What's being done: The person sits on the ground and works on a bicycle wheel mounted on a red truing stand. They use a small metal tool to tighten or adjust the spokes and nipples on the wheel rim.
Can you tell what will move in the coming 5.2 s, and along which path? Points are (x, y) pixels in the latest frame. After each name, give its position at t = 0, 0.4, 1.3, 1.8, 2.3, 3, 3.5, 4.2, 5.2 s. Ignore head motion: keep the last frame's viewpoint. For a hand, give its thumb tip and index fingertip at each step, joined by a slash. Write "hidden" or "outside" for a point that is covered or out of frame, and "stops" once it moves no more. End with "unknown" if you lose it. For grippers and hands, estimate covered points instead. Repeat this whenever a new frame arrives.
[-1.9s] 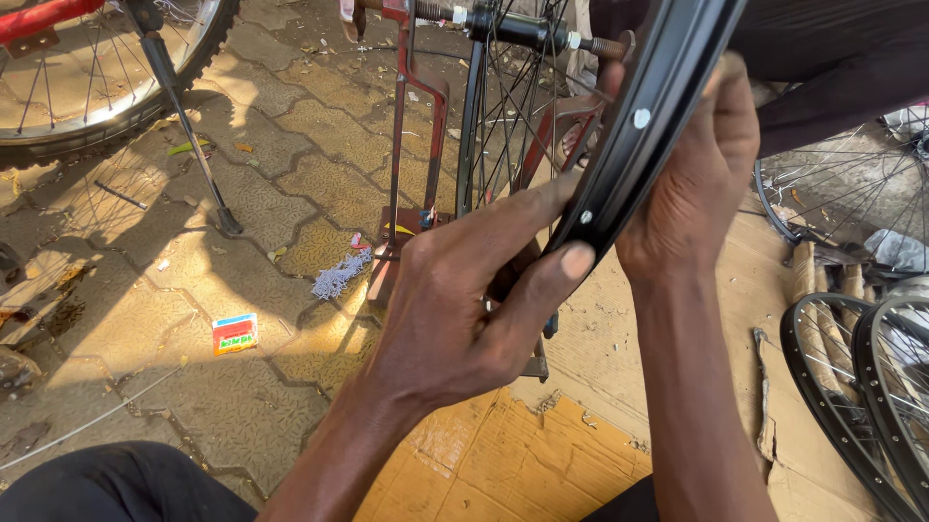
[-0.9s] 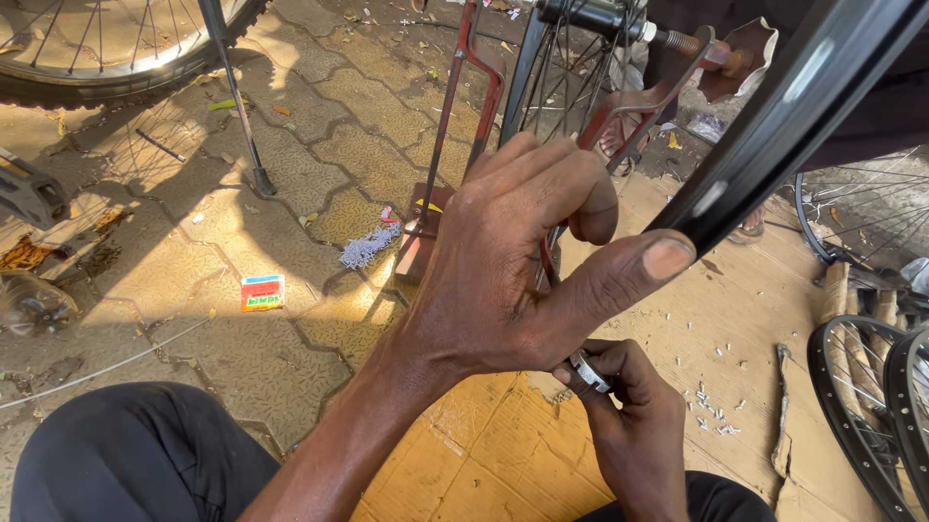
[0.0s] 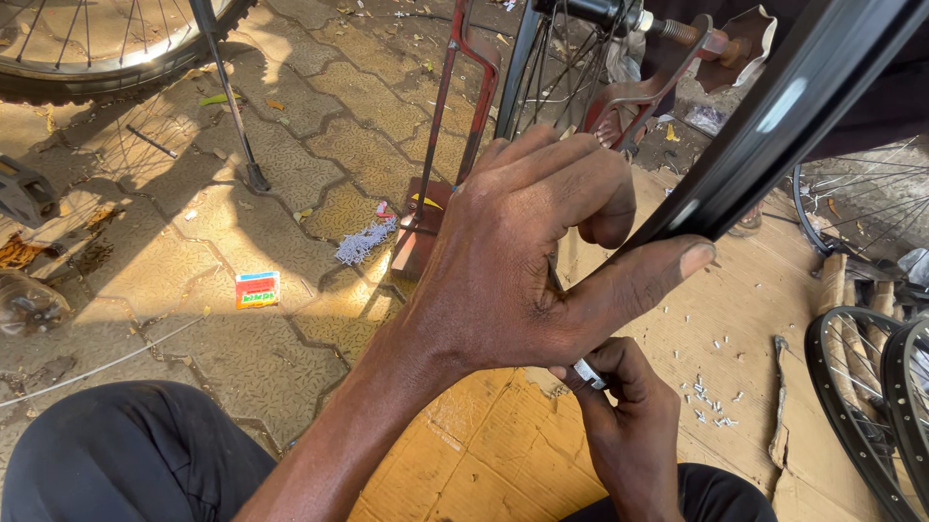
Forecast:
black spoked bicycle wheel: (668, 123) (664, 126) (673, 130) (669, 129) (660, 137) (682, 131) (680, 120) (640, 108) (631, 114)
round silver spoke wrench: (588, 374) (588, 375) (588, 372) (587, 371) (587, 374) (584, 372) (581, 371) (677, 243) (674, 227)
left hand: (699, 267)/(591, 266) (703, 269)/(605, 265) (589, 188)/(598, 218) (603, 196)/(584, 258) (533, 201)/(529, 287) (579, 108)/(667, 160) (548, 114)/(645, 166) (534, 189)/(521, 179) (568, 213)/(520, 204)
right hand: (560, 371)/(575, 374) (561, 371)/(576, 375) (563, 369)/(585, 379) (562, 370)/(584, 380) (563, 371)/(584, 381) (561, 371)/(584, 380) (556, 370)/(581, 380) (657, 272)/(685, 238) (641, 260)/(700, 193)

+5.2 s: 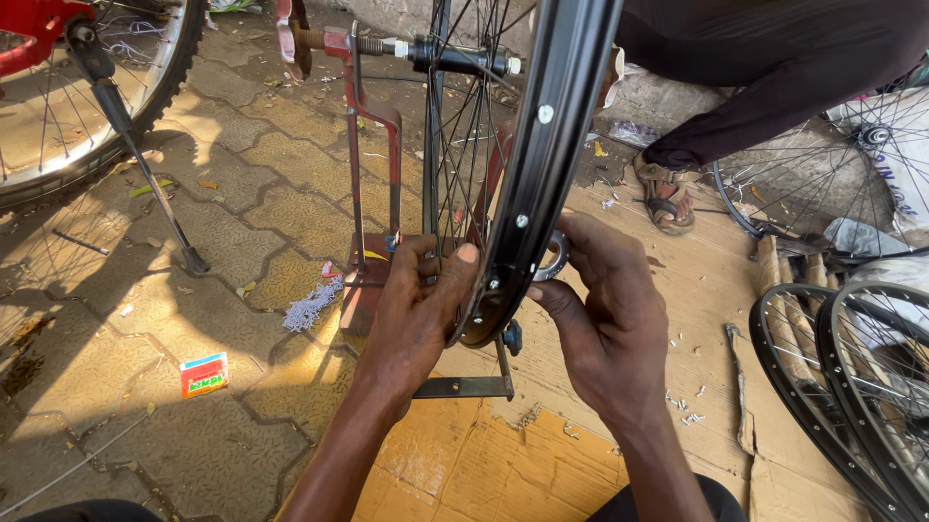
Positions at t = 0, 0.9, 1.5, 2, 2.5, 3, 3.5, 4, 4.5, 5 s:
round silver spoke wrench: (550, 257) (507, 139) (514, 134) (518, 98) (506, 128) (505, 130) (509, 120) (508, 116) (509, 129) (510, 142)
left hand: (465, 255)/(435, 248) (467, 252)/(475, 275) (466, 239)/(466, 294) (463, 241)/(472, 288) (464, 240)/(479, 277) (477, 253)/(427, 229) (471, 234)/(435, 223) (473, 231)/(444, 227) (478, 229)/(436, 220) (480, 257)/(452, 234)
right hand: (531, 291)/(562, 224) (539, 126)/(508, 108) (509, 148)/(533, 93) (514, 147)/(584, 135) (483, 150)/(557, 164) (520, 153)/(511, 112) (503, 144)/(494, 86) (495, 162)/(552, 131) (509, 163)/(554, 157) (577, 138)/(534, 127)

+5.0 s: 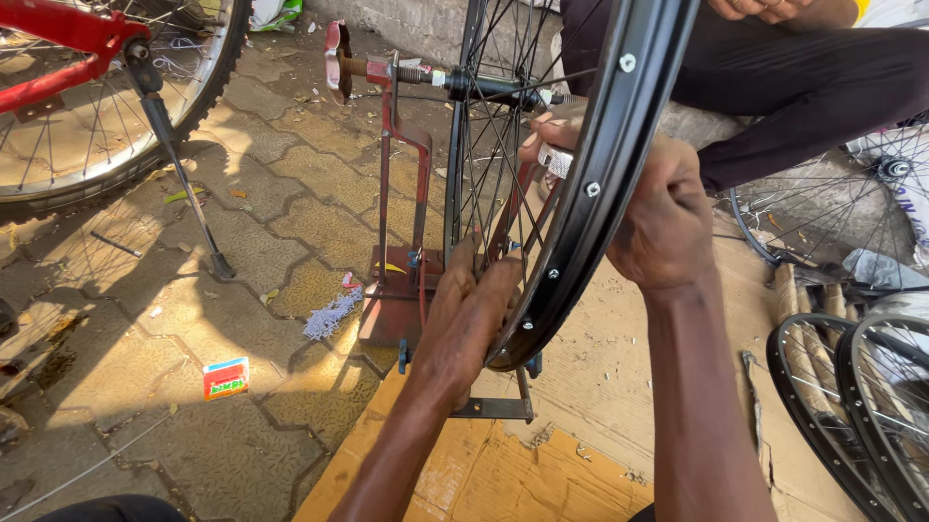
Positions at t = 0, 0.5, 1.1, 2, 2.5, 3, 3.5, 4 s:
round silver spoke wrench: (556, 160) (553, 120) (574, 121) (556, 147) (561, 156) (566, 165) (570, 124) (541, 169)
left hand: (511, 267)/(480, 245) (514, 242)/(465, 235) (516, 258)/(470, 245) (515, 255)/(466, 241) (483, 216)/(487, 245) (522, 270)/(463, 246) (519, 265)/(504, 277) (512, 261)/(498, 267)
right hand: (620, 158)/(579, 146) (556, 157)/(615, 101) (568, 159)/(606, 118) (545, 167)/(580, 117) (611, 112)/(636, 93) (602, 127)/(571, 128) (524, 141)/(583, 125) (527, 179)/(568, 170)

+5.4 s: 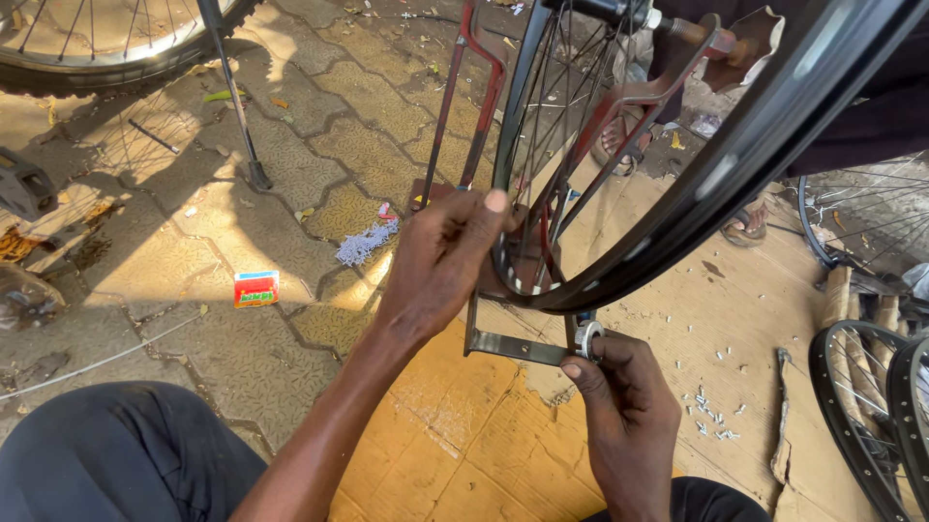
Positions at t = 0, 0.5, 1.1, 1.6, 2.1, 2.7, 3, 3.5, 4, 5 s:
black spoked bicycle wheel: (653, 123) (649, 137) (652, 141) (643, 152) (631, 155) (629, 149) (638, 146) (641, 148) (645, 144) (675, 145)
left hand: (494, 204)/(506, 238) (619, 296)/(586, 256) (581, 192)/(575, 240) (532, 194)/(527, 223) (507, 198)/(496, 232) (466, 293)/(462, 283) (455, 296)/(455, 262) (446, 314)/(455, 272) (485, 174)/(491, 180) (591, 171)/(659, 180)

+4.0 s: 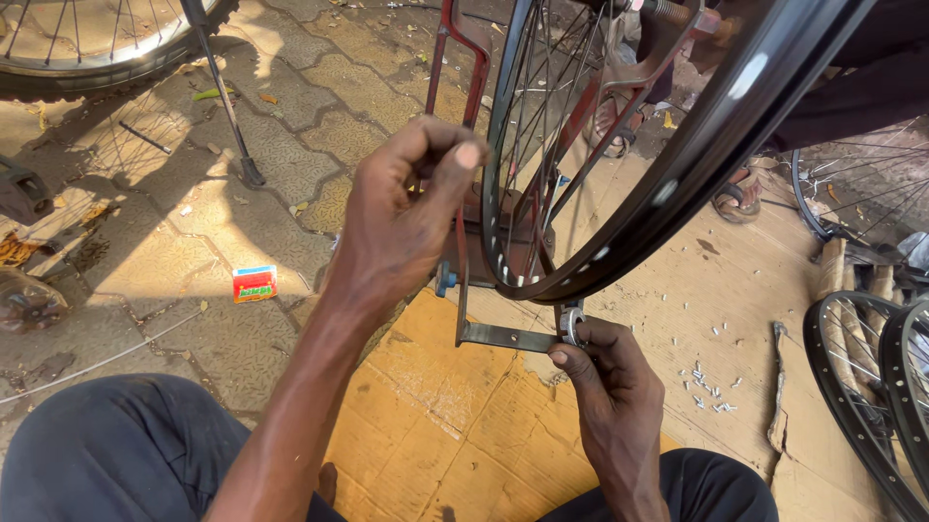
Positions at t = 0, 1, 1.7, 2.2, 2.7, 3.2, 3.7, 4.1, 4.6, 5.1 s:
black spoked bicycle wheel: (631, 123) (657, 120) (658, 120) (656, 120) (657, 119) (653, 116) (650, 118) (649, 100) (597, 111) (571, 114)
round silver spoke wrench: (572, 325) (573, 329) (574, 329) (574, 328) (573, 331) (574, 333) (576, 327) (568, 330) (616, 319) (622, 296)
left hand: (473, 158)/(480, 166) (574, 148)/(644, 157) (573, 169)/(554, 195) (635, 168)/(588, 205) (618, 161)/(578, 224) (543, 193)/(521, 266) (686, 107)/(713, 76) (527, 195)/(547, 165) (514, 300)/(519, 271) (510, 298)/(513, 279)
right hand: (559, 351)/(566, 336) (561, 354)/(569, 340) (564, 354)/(571, 338) (563, 354)/(570, 338) (562, 356)/(569, 340) (562, 356)/(569, 342) (563, 352)/(570, 338) (555, 352)/(567, 340) (596, 340)/(643, 302) (601, 321)/(649, 273)

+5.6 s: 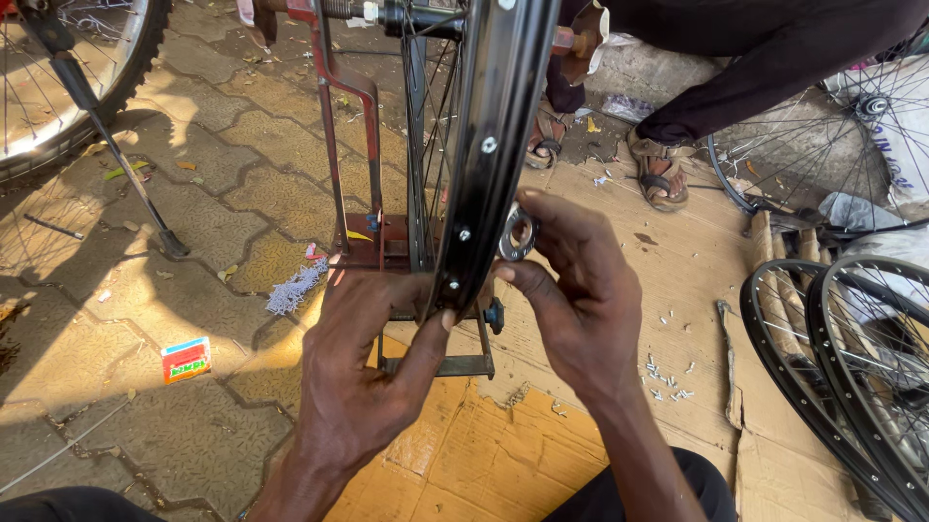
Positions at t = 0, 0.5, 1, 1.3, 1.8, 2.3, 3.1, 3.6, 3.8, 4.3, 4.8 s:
black spoked bicycle wheel: (472, 138) (470, 126) (453, 128) (450, 129) (463, 126) (456, 129) (471, 125) stops
round silver spoke wrench: (517, 233) (457, 145) (481, 78) (476, 85) (471, 60) (464, 119) (482, 86) (464, 80) (480, 54) (480, 106) (473, 83)
left hand: (439, 326)/(434, 288) (454, 300)/(434, 227) (465, 252)/(462, 171) (463, 252)/(461, 219) (458, 264)/(448, 273) (460, 263)/(453, 277) (466, 277)/(457, 242) (464, 264)/(458, 238) (458, 266)/(451, 242) (466, 268)/(464, 252) (468, 268)/(460, 269)
right hand: (504, 274)/(528, 207) (483, 169)/(467, 132) (470, 124)/(505, 5) (468, 107)/(503, 27) (489, 124)/(542, 100) (445, 139)/(525, 145) (502, 63)/(482, 48) (449, 128)/(501, 42) (443, 92)/(514, 91) (461, 136)/(505, 87) (495, 95)/(486, 63)

